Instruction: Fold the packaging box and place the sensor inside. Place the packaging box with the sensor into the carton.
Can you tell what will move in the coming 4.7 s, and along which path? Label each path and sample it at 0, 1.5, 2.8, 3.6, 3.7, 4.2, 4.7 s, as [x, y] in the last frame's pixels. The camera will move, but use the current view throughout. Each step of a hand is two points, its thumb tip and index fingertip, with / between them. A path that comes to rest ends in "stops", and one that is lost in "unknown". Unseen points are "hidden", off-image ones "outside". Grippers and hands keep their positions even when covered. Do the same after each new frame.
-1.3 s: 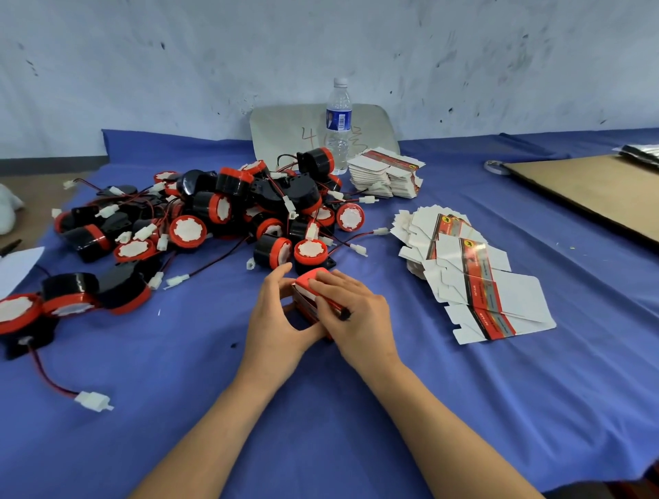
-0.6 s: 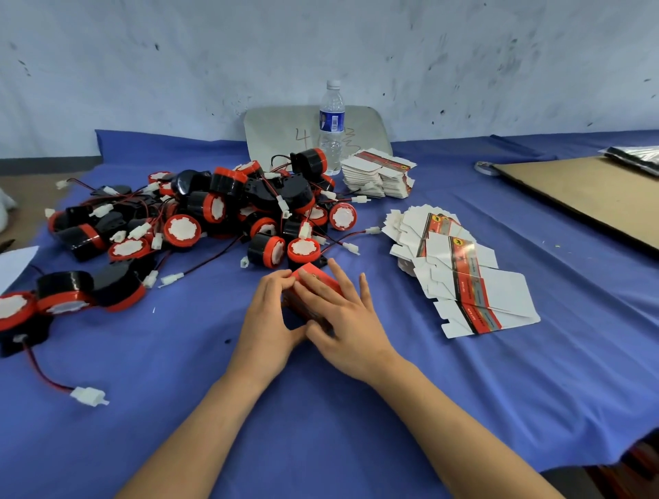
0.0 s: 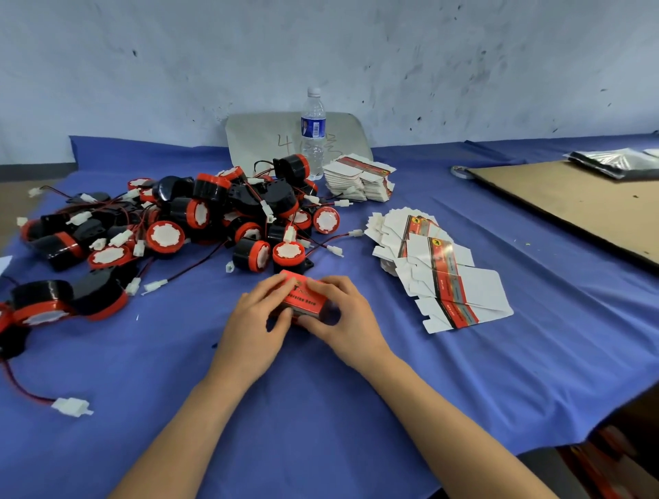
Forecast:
red and white packaging box: [445, 270] [445, 271] [288, 272] [302, 276] [302, 278] [314, 282] [287, 296]
left hand: [288, 308]/[295, 272] [282, 305]/[285, 277] [297, 282]/[229, 237] [319, 302]/[269, 241] [317, 301]/[271, 243] [320, 306]/[292, 246] [270, 279]/[258, 230]
right hand: [298, 315]/[308, 278] [438, 290]/[478, 253] [310, 268]/[332, 227] [342, 243]/[324, 223] [332, 251]/[318, 230] [332, 270]/[324, 233] [311, 272]/[297, 237]

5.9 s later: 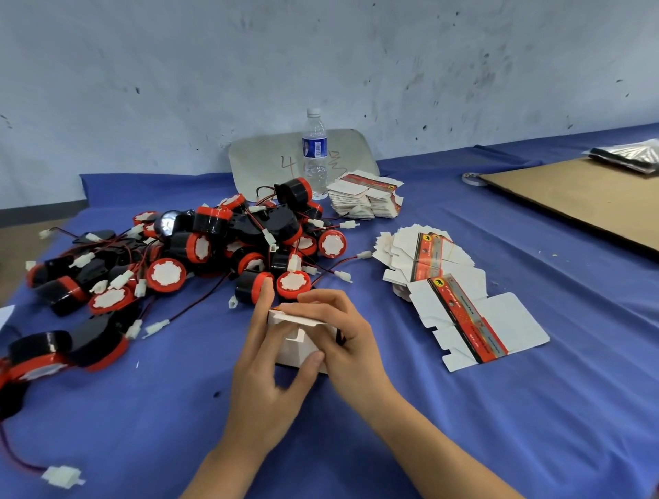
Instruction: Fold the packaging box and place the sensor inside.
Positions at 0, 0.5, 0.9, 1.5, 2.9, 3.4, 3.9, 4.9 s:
red and white packaging box: [302, 341] [307, 321] [296, 322] [301, 328] [324, 332] [304, 320] [261, 315] [263, 319]
left hand: [315, 347]/[307, 303] [342, 362]/[315, 302] [323, 351]/[316, 315] [331, 362]/[289, 306] [339, 371]/[289, 284] [320, 355]/[291, 290] [273, 342]/[236, 322] [264, 344]/[236, 328]
right hand: [311, 323]/[283, 306] [324, 301]/[309, 267] [330, 296]/[297, 279] [313, 316]/[303, 282] [329, 326]/[313, 269] [323, 341]/[279, 286] [339, 324]/[315, 295] [300, 310]/[280, 290]

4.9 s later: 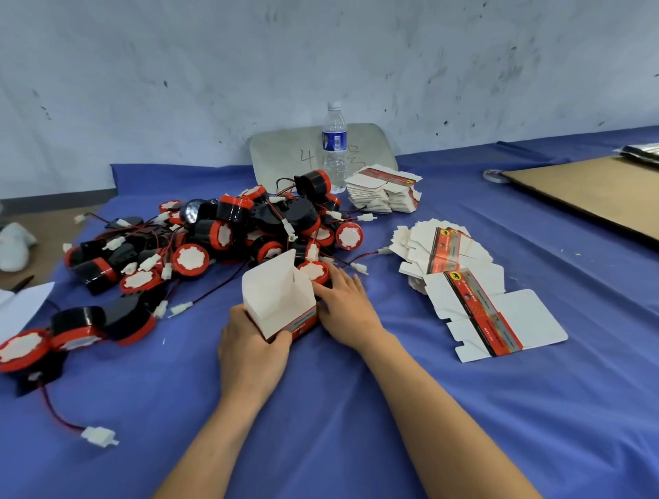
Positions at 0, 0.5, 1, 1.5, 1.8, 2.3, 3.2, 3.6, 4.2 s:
red and white packaging box: [282, 303] [286, 299] [284, 307] [284, 307] [284, 307] [284, 307] [286, 296] [285, 290] [285, 290]
round red and black wired sensor: [314, 275] [354, 234] [238, 291] [243, 303] [236, 294] [266, 289] [279, 309] [276, 303] [272, 299]
left hand: [281, 328]/[255, 311] [289, 330]/[254, 289] [267, 306]/[219, 268] [250, 294]/[227, 276] [285, 296]/[216, 254] [306, 310]/[214, 250] [302, 323]/[294, 298] [283, 326]/[294, 299] [304, 329]/[305, 302]
right hand: [316, 298]/[297, 278] [345, 246]/[356, 213] [298, 286]/[250, 263] [305, 267]/[316, 266] [276, 276]/[289, 250] [256, 304]/[282, 265] [301, 298]/[291, 273] [310, 301]/[309, 306] [317, 302]/[308, 292]

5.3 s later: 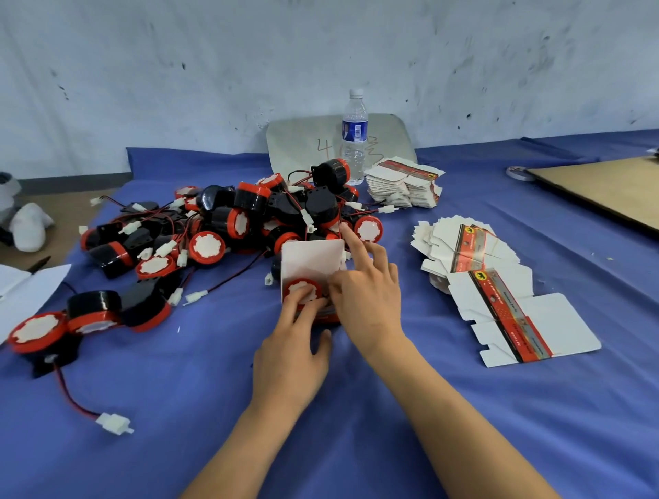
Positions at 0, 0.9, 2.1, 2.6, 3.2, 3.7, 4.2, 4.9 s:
red and white packaging box: [311, 285] [315, 286] [327, 307] [314, 313] [302, 305] [305, 302] [328, 313] outside
left hand: [327, 327]/[328, 292] [316, 319]/[317, 290] [342, 328]/[335, 301] [313, 315]/[281, 296] [309, 323]/[291, 269] [290, 318]/[284, 272] [340, 315]/[309, 279] [324, 312]/[336, 295]
right hand: [336, 280]/[329, 284] [337, 287]/[331, 245] [327, 276]/[312, 256] [314, 302]/[297, 288] [310, 305]/[290, 270] [303, 319]/[295, 273] [335, 275]/[322, 289] outside

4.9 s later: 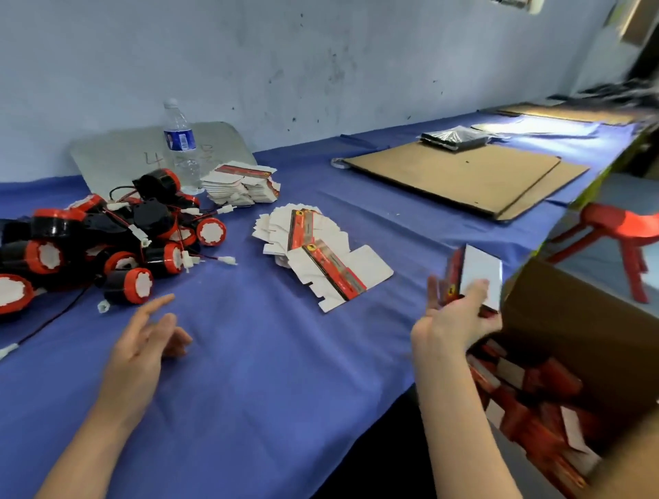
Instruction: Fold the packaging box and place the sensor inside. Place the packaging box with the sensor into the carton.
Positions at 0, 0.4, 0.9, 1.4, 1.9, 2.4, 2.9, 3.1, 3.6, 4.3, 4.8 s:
red and white packaging box: [336, 272] [336, 272] [311, 240] [161, 282] [177, 293] [177, 290] [164, 287] [142, 289] [162, 301] [172, 303] [185, 294]
left hand: [170, 315]/[181, 296] [175, 318]/[191, 304] [183, 310]/[192, 298] [172, 313]/[167, 287] [169, 330]/[153, 265] [156, 331]/[160, 271] [162, 303]/[106, 268] [173, 303]/[124, 277] [117, 308]/[98, 260] [76, 284]/[159, 276] [153, 303]/[169, 279]
right hand: [481, 280]/[483, 292] [350, 261]/[391, 239] [287, 248]/[334, 190] [171, 306]/[180, 234] [176, 293]/[208, 233] [181, 309]/[240, 237] [179, 296]/[184, 259] [170, 291]/[170, 246] [210, 287]/[188, 255] [162, 302]/[169, 248] [199, 261]/[198, 221]

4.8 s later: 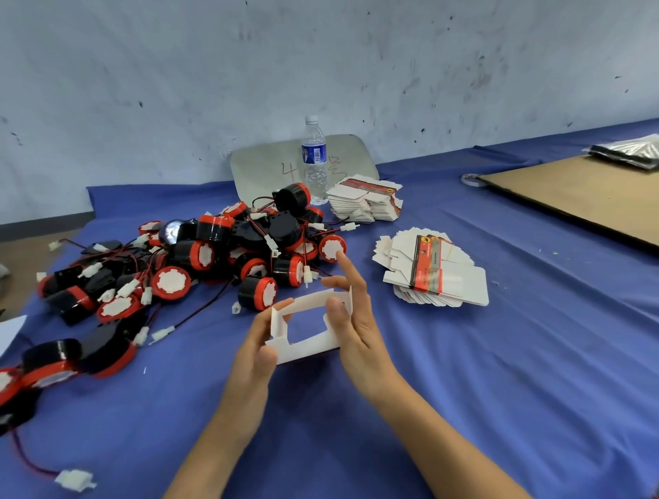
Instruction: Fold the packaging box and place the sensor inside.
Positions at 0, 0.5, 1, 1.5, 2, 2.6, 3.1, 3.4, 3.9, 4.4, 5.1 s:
red and white packaging box: [310, 326] [310, 331] [293, 341] [284, 349] [306, 327] [298, 335] [288, 334] [297, 336] [302, 334] stops
left hand: [283, 338]/[295, 302] [294, 335]/[295, 304] [274, 328]/[283, 305] [269, 330]/[286, 304] [301, 338]/[297, 299] [298, 352]/[268, 301] [329, 352]/[227, 278] [326, 354]/[257, 279] [323, 361]/[292, 291] [327, 358]/[292, 291] [335, 359]/[265, 275]
right hand: [328, 295]/[332, 250] [332, 308]/[319, 266] [303, 315]/[301, 273] [302, 325]/[282, 290] [323, 307]/[302, 290] [297, 331]/[289, 296] [306, 321]/[305, 280] [289, 341]/[297, 278] [300, 333]/[301, 276] [308, 328]/[301, 273] [310, 332]/[302, 272]

